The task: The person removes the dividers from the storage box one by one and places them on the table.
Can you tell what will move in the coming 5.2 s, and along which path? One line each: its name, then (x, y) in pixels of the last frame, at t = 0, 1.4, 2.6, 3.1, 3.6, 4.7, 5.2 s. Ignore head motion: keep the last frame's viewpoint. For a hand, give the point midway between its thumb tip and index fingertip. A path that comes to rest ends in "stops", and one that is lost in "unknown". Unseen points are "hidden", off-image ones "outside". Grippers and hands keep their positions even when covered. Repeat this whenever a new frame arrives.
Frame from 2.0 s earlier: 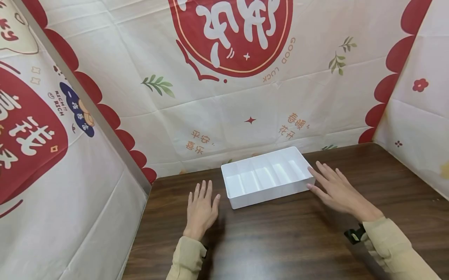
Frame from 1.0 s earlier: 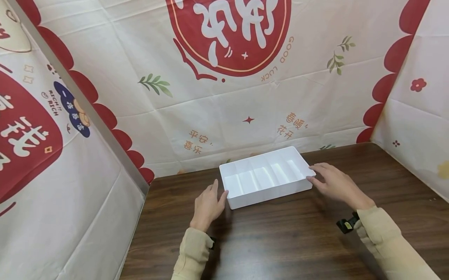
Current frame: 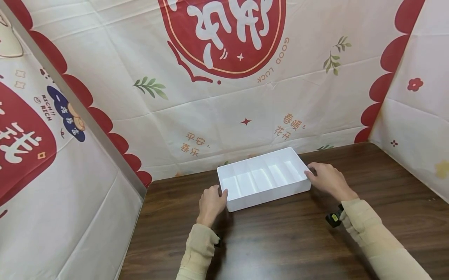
white plastic storage box: (263, 180) (264, 185) (264, 195) stops
white plastic divider: (285, 170) (285, 170) (285, 170) (285, 170) (285, 170) (285, 170) (272, 183)
left hand: (231, 190) (230, 198) (225, 209) (227, 205) stops
right hand: (315, 171) (318, 179) (321, 195) (321, 195) (316, 187) (295, 180) (294, 182)

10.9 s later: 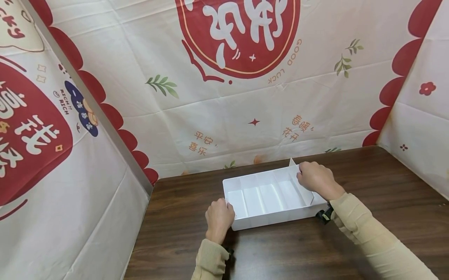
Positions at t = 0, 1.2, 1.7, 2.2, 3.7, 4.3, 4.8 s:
white plastic divider: (301, 182) (301, 180) (302, 180) (304, 178) (335, 176) (344, 179) (353, 185)
right hand: (307, 175) (308, 175) (308, 174) (311, 171) (342, 168) (352, 171) (360, 178)

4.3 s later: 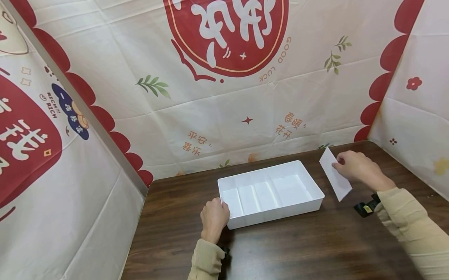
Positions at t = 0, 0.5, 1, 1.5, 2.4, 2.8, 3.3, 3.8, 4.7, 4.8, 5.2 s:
white plastic divider: (335, 174) (345, 180) (347, 182) (345, 184) (347, 187) (348, 188) (347, 190) (346, 191) (340, 192) stops
right hand: (343, 167) (351, 173) (354, 175) (353, 177) (359, 182) (362, 186) (362, 188) (362, 187) (331, 175) (327, 176) (312, 175)

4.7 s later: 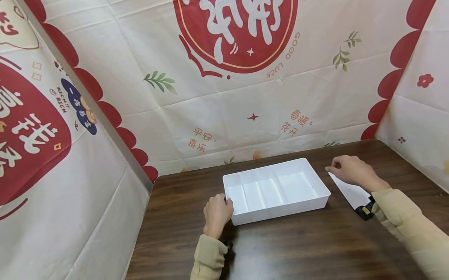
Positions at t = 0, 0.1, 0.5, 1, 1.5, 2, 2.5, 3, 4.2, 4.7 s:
right hand: (338, 173) (334, 174) (318, 172) (297, 173) (287, 177) (286, 180) (287, 181) (286, 183) stops

